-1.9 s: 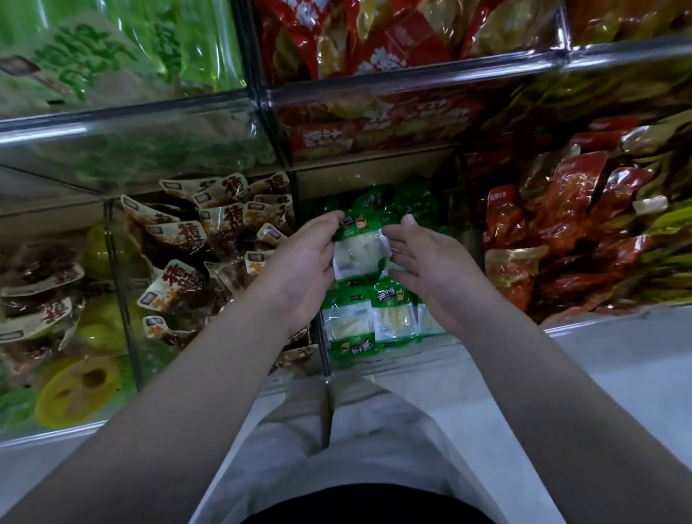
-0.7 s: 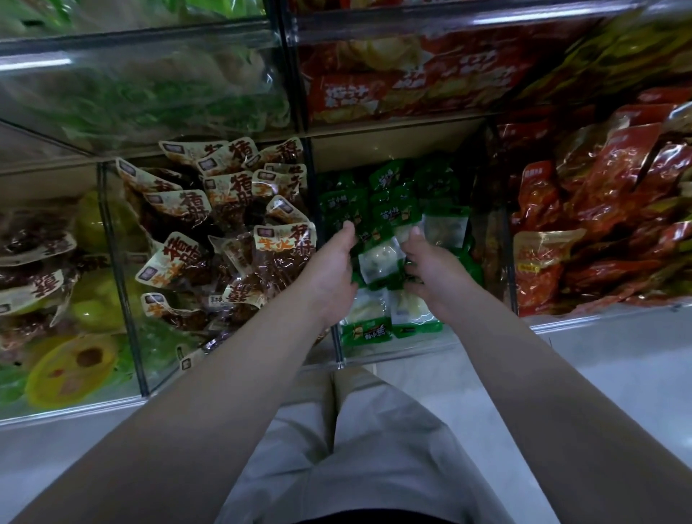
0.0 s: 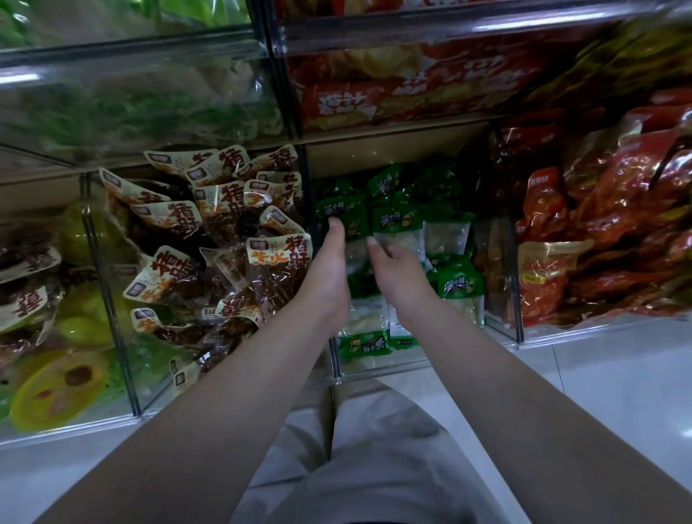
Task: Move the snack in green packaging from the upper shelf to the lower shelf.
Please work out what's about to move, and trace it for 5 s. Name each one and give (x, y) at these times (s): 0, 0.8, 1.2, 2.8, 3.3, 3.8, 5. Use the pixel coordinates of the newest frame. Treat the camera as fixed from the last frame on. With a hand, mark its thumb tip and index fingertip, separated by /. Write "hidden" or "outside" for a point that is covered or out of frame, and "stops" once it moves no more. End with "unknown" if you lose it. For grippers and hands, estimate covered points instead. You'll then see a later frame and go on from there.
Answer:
green snack packet with clear window: hidden hidden hidden outside outside (339, 6) (423, 232)
left hand: (339, 217)/(351, 239) (276, 164)/(331, 170) outside outside outside outside (393, 243)/(400, 217)
right hand: (368, 237)/(368, 251) (468, 144)/(382, 149) outside outside outside outside/(373, 8) (459, 203)/(429, 212)

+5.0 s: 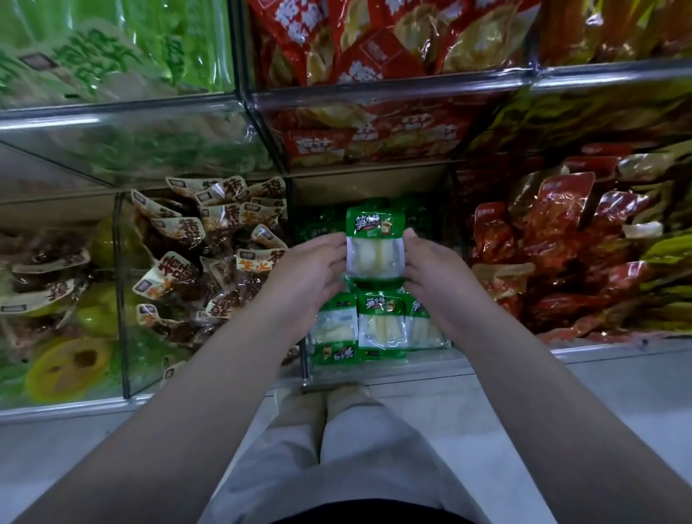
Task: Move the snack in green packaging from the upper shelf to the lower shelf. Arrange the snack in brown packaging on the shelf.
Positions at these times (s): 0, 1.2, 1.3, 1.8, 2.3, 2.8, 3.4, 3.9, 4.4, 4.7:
green snack packet with clear window: (375, 246) hidden hidden hidden hidden hidden hidden hidden hidden (358, 265)
pale green printed snack pouch: (81, 65) (81, 65) (81, 65) (81, 65) (81, 65) (81, 65) (99, 56) (125, 78) (127, 74) (75, 67)
left hand: (347, 253)/(356, 234) (181, 210)/(218, 179) (127, 199)/(178, 166) outside outside outside outside outside outside outside
right hand: (397, 222)/(387, 233) (300, 191)/(280, 186) (256, 194)/(250, 174) outside/(81, 122) outside/(40, 64) outside (147, 56)/(148, 37) (178, 85)/(164, 86) (188, 83)/(165, 86) outside

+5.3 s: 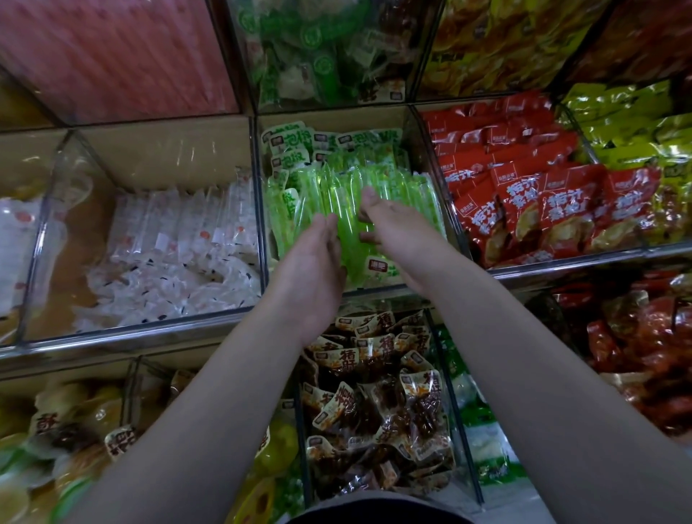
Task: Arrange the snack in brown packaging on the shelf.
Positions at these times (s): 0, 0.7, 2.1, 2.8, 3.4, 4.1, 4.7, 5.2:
long green jelly stick: (348, 221) (342, 214) (349, 269) stops
brown snack packet: hidden hidden hidden (226, 434) (222, 423) (261, 389) (343, 393) (326, 397)
left hand: (339, 209)/(354, 198) (326, 208)/(322, 204) (151, 356)/(207, 325) (150, 385)/(179, 377) (172, 373)/(217, 374) (211, 381)/(261, 384) (305, 386)/(327, 386) (254, 398)/(277, 387)
right hand: (358, 185)/(354, 206) (346, 214)/(349, 190) (246, 346)/(228, 332) (251, 380)/(262, 380) (251, 377)/(233, 391) (280, 386)/(292, 370) (369, 379)/(365, 371) (336, 376)/(324, 375)

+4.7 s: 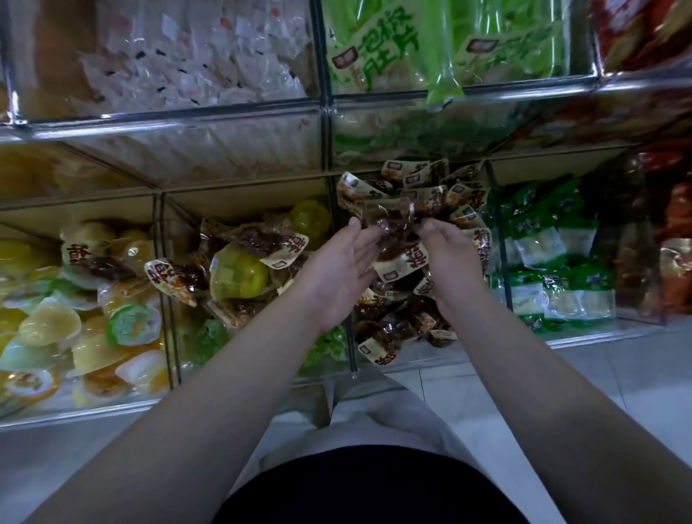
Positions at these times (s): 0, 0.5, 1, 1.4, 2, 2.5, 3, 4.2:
brown snack packet: (396, 236) (379, 237) (392, 240) stops
brown snack packet: (272, 243) (272, 243) (272, 243) (269, 249) (269, 255) (335, 242) (414, 237) (431, 254)
brown snack packet: (281, 286) (281, 286) (281, 286) (281, 286) (281, 286) (281, 286) (281, 286) (278, 267)
left hand: (358, 221)/(375, 231) (302, 229)/(321, 228) (211, 224)/(236, 228) (216, 218)/(247, 228) (225, 245)/(254, 244) (296, 244)/(316, 238) (395, 241)/(417, 243) (267, 259)/(276, 254)
right hand: (423, 225)/(416, 219) (390, 216)/(372, 220) (305, 210)/(308, 221) (283, 220)/(290, 238) (279, 254)/(288, 239) (352, 266)/(358, 226) (418, 253)/(429, 228) (308, 251)/(304, 251)

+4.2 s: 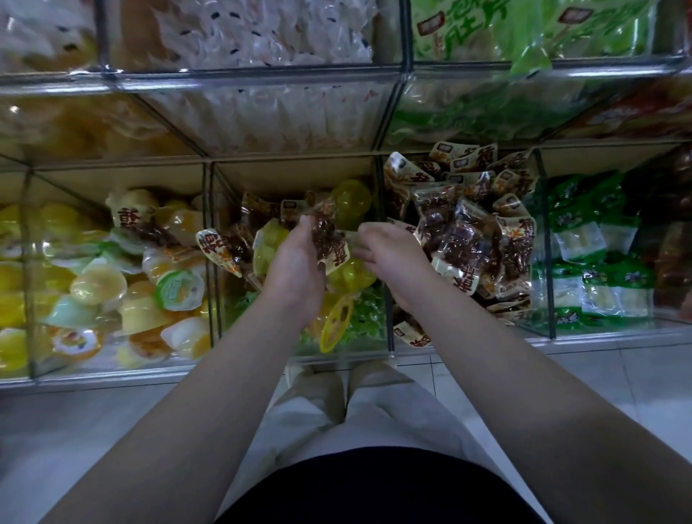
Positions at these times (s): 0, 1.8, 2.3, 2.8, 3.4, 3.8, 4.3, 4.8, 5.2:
brown snack packet: (328, 240) (429, 251) (411, 259) stops
yellow jelly cup: (355, 272) (355, 272) (355, 272) (355, 272) (336, 272) (332, 270) (324, 268) (348, 263) (330, 278)
left hand: (319, 231)/(323, 229) (401, 220)/(410, 224) unknown
right hand: (356, 228)/(351, 228) (447, 240)/(444, 225) (422, 216)/(414, 210) (366, 218)/(358, 220) (348, 284)/(340, 254) (342, 285)/(351, 249) (320, 250)/(339, 236) (376, 226)/(347, 238) (358, 241)/(335, 251)

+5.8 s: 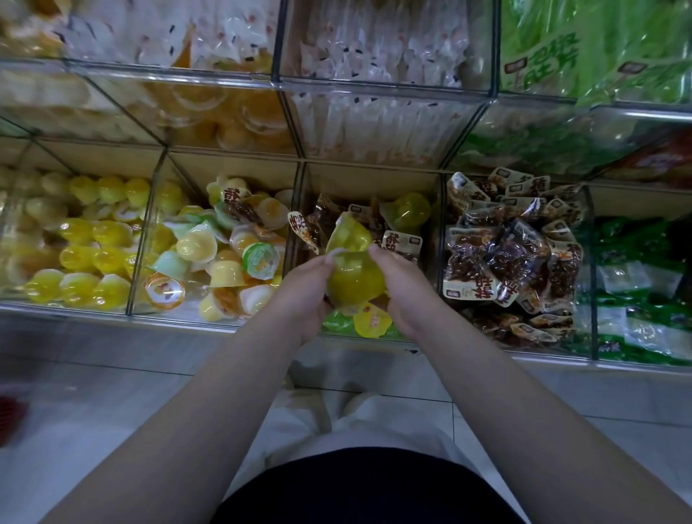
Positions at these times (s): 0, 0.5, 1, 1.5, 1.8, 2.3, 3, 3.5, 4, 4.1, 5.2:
yellow jelly cup: (355, 279) (315, 283) (325, 303) (325, 303) (325, 303) (325, 303) (325, 303) (325, 303) hidden hidden hidden
brown snack packet: (308, 231) (308, 231) (309, 227) (347, 249) (380, 232) (463, 240) (514, 240) (499, 256) stops
brown snack packet: (401, 248) (401, 248) (401, 248) (401, 248) (401, 248) (401, 248) (401, 248) (401, 248) (398, 252) (399, 251) (423, 228)
left hand: (329, 260)/(347, 254) (310, 256)/(317, 249) (310, 233)/(319, 223) (337, 229)/(358, 219) (364, 236)/(371, 207) (441, 249)/(449, 225) (435, 236)/(435, 221) (377, 227)/(382, 227) (390, 229)/(403, 233) (392, 229)/(404, 234) (406, 219)/(419, 223)
right hand: (362, 242)/(358, 250) (320, 243)/(319, 247) (300, 220)/(309, 222) (350, 213)/(339, 227) (391, 250)/(381, 242) (474, 259)/(472, 242) (488, 231)/(493, 214) (413, 231)/(406, 233) (411, 227)/(400, 252) (409, 226)/(400, 248) (459, 211)/(436, 216)

